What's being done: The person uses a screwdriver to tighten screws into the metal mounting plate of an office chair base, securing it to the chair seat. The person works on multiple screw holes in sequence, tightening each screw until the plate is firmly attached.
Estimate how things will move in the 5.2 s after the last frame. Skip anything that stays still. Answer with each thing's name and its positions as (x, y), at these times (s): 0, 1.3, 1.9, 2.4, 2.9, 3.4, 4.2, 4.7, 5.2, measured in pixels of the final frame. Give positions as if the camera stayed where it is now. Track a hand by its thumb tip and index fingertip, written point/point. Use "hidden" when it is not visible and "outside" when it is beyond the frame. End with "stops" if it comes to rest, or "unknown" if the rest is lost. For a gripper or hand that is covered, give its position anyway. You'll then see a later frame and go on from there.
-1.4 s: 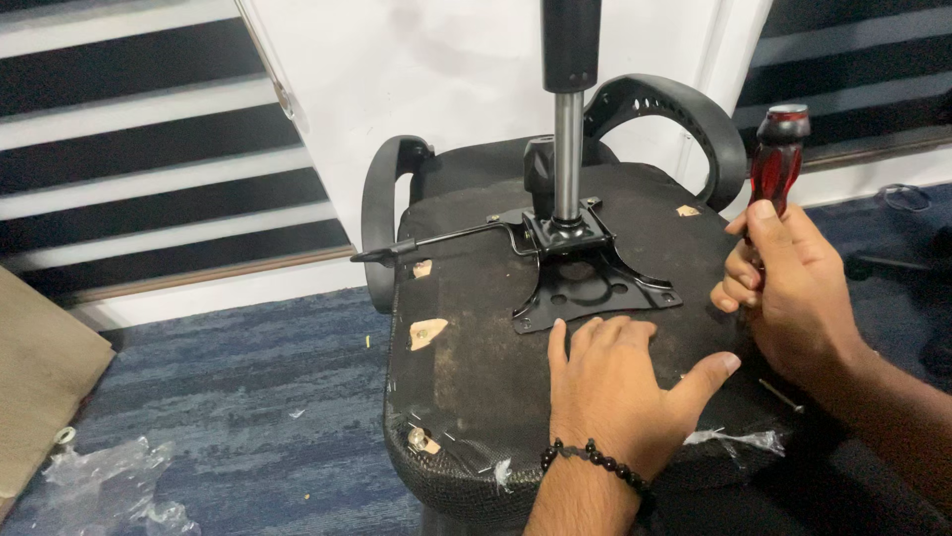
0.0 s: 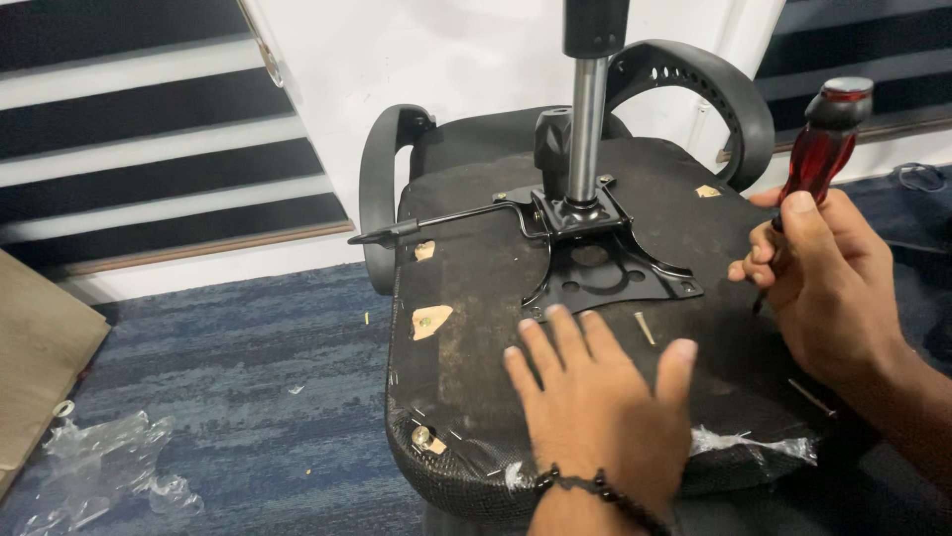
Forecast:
red and black screwdriver: (805, 191) (746, 156) (628, 167) (606, 167) (596, 182) (580, 184) (575, 191) (623, 192) (704, 181)
short metal screw: hidden (549, 299) (535, 295) (534, 297) (533, 298) (539, 303) (532, 302) (528, 301) (533, 311)
left hand: (679, 346)/(570, 318) (553, 303)/(541, 298) (536, 301)/(527, 295) (535, 303)/(530, 291) (535, 301)/(528, 290) (543, 304)/(537, 288) (547, 325)/(538, 293) (531, 297)/(527, 293) (544, 305)/(534, 311)
right hand: (796, 199)/(755, 202) (720, 184)/(700, 193) (609, 183)/(589, 192) (586, 192)/(566, 195) (577, 210)/(562, 210) (557, 210)/(550, 221) (558, 224)/(548, 223) (597, 221)/(583, 217) (666, 182)/(667, 207)

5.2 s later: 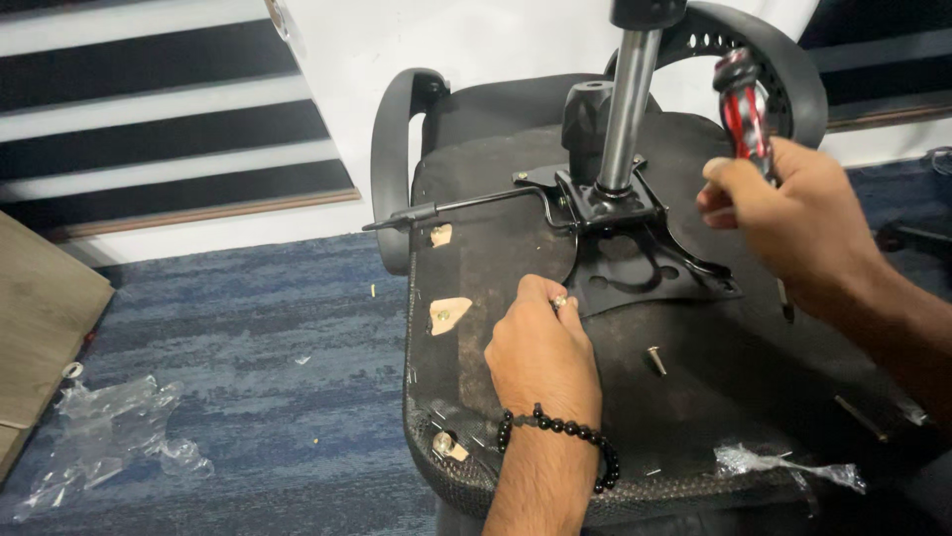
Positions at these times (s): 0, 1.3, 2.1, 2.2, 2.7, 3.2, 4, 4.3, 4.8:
red and black screwdriver: (759, 167) (704, 242) (716, 199) (711, 193) (669, 183) (668, 270) (672, 270) (673, 253) (673, 179)
left hand: (570, 296)/(558, 302) (569, 308)/(557, 308) (562, 304)/(556, 295) (557, 298)/(551, 280) (564, 292)/(558, 281) (569, 299)/(564, 283) (564, 299)/(556, 296) (570, 298)/(554, 295) (581, 298)/(572, 295)
right hand: (715, 167)/(711, 194) (668, 256)/(697, 281) (672, 209)/(697, 237) (663, 201)/(665, 231) (629, 199)/(640, 231) (628, 296)/(665, 295) (636, 309)/(661, 281) (632, 277)/(670, 272) (684, 141)/(662, 218)

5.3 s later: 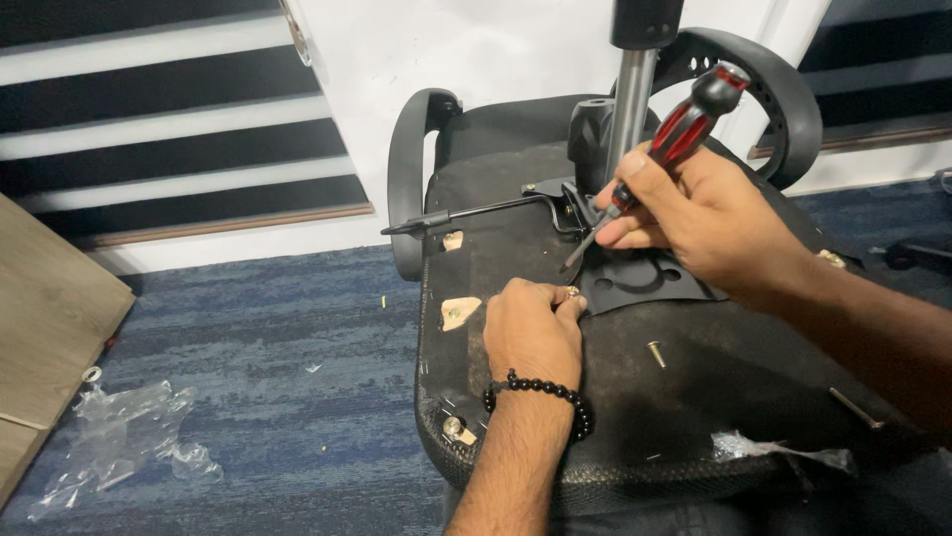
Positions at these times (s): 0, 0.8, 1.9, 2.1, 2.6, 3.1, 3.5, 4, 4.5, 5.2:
red and black screwdriver: (656, 161) (657, 167) (655, 170) (655, 171) (638, 177) (602, 180) (585, 174) (614, 176) (611, 174) (600, 187)
left hand: (580, 299)/(570, 296) (583, 299)/(570, 298) (578, 302)/(567, 296) (577, 302)/(569, 301) (584, 290)/(575, 278) (585, 295)/(578, 278) (591, 291)/(572, 292) stops
right hand: (631, 159)/(608, 194) (632, 176)/(619, 198) (625, 182)/(610, 200) (624, 184)/(615, 201) (602, 194)/(596, 212) (591, 223)/(577, 193) (582, 217)/(584, 208) (598, 207)/(586, 187) (592, 213)/(584, 190) (593, 238)/(576, 213)

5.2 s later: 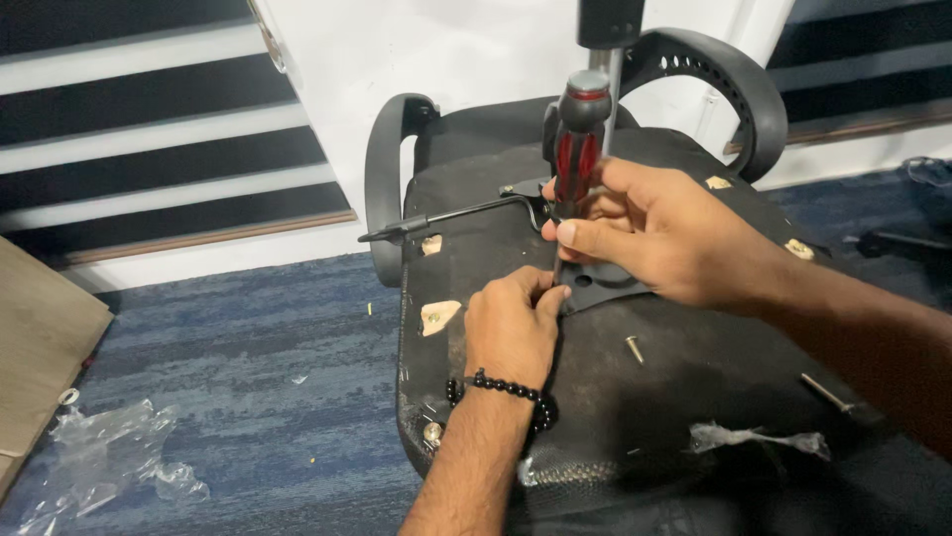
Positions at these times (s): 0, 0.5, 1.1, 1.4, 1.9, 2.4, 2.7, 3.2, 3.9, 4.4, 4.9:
red and black screwdriver: (571, 186) (582, 189) (669, 209) (665, 211) (663, 212) (649, 135) (610, 157) (580, 175) (560, 178) (554, 191) (537, 193)
right hand: (566, 237)/(550, 213) (570, 241)/(557, 205) (659, 223)/(670, 235) (647, 220)/(668, 232) (645, 219)/(667, 237) (629, 159)/(601, 153) (596, 186)/(577, 181) (564, 214)/(549, 200) (542, 214)/(549, 201) (543, 227)/(522, 204) (537, 237)/(521, 213)

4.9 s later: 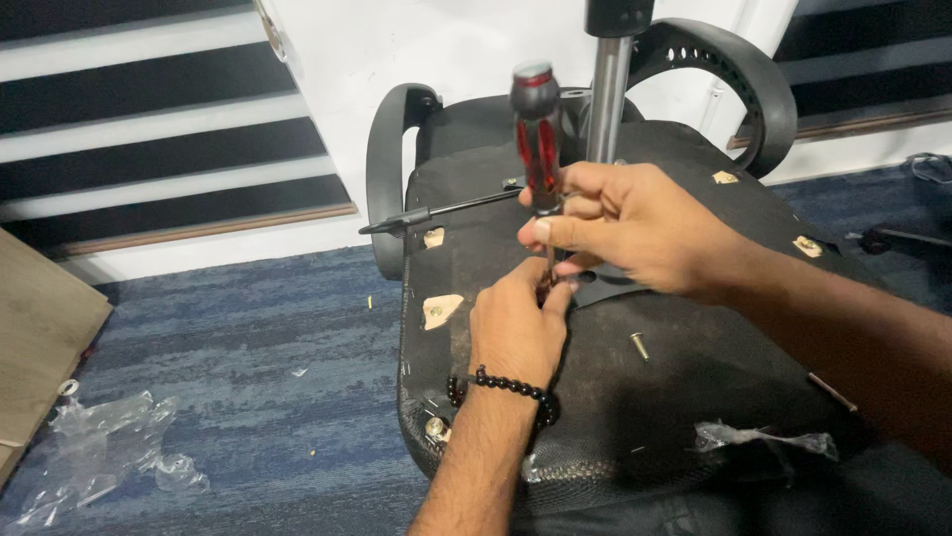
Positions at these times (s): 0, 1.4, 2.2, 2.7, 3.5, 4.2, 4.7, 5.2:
red and black screwdriver: (544, 182) (552, 174) (543, 176) (576, 167) (585, 167) (592, 180) (599, 180) (709, 137)
right hand: (544, 227)/(527, 202) (552, 235)/(540, 223) (550, 249)/(535, 239) (558, 247)/(547, 243) (573, 247)/(550, 245) (577, 252)/(552, 256) (579, 250)/(552, 257) (645, 196)/(629, 199)

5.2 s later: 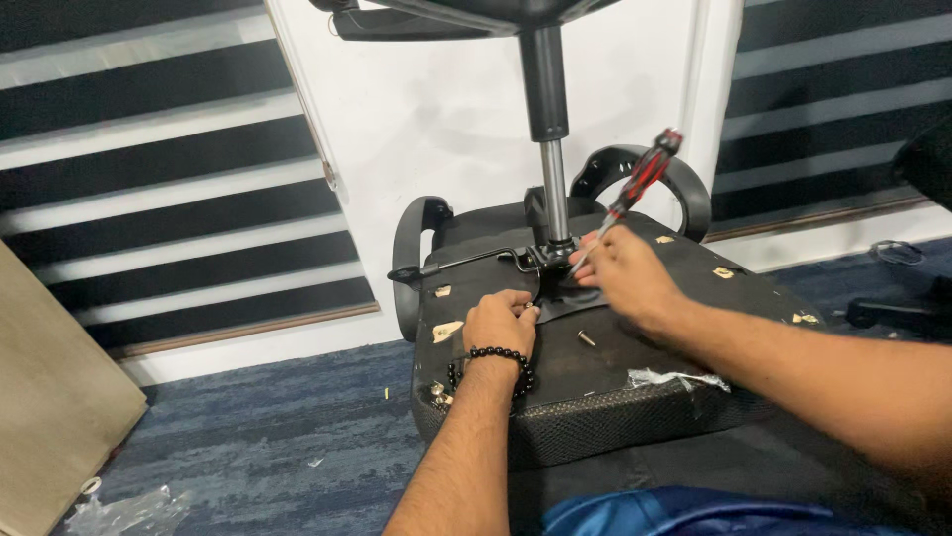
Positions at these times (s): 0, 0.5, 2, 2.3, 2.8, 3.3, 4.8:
red and black screwdriver: (626, 201) (723, 170) (761, 255) (764, 257) (766, 258) (802, 122) (604, 191)
left hand: (534, 309)/(526, 297) (537, 291)/(516, 284) (425, 337)/(430, 373) (426, 337)/(435, 375) (419, 341)/(423, 382) (489, 283)/(448, 295) (613, 320)/(562, 322)
right hand: (589, 241)/(582, 246) (730, 186)/(741, 205) (750, 257)/(758, 297) (756, 263)/(770, 305) (765, 265)/(776, 306) (807, 147)/(786, 173) (583, 230)/(571, 253)

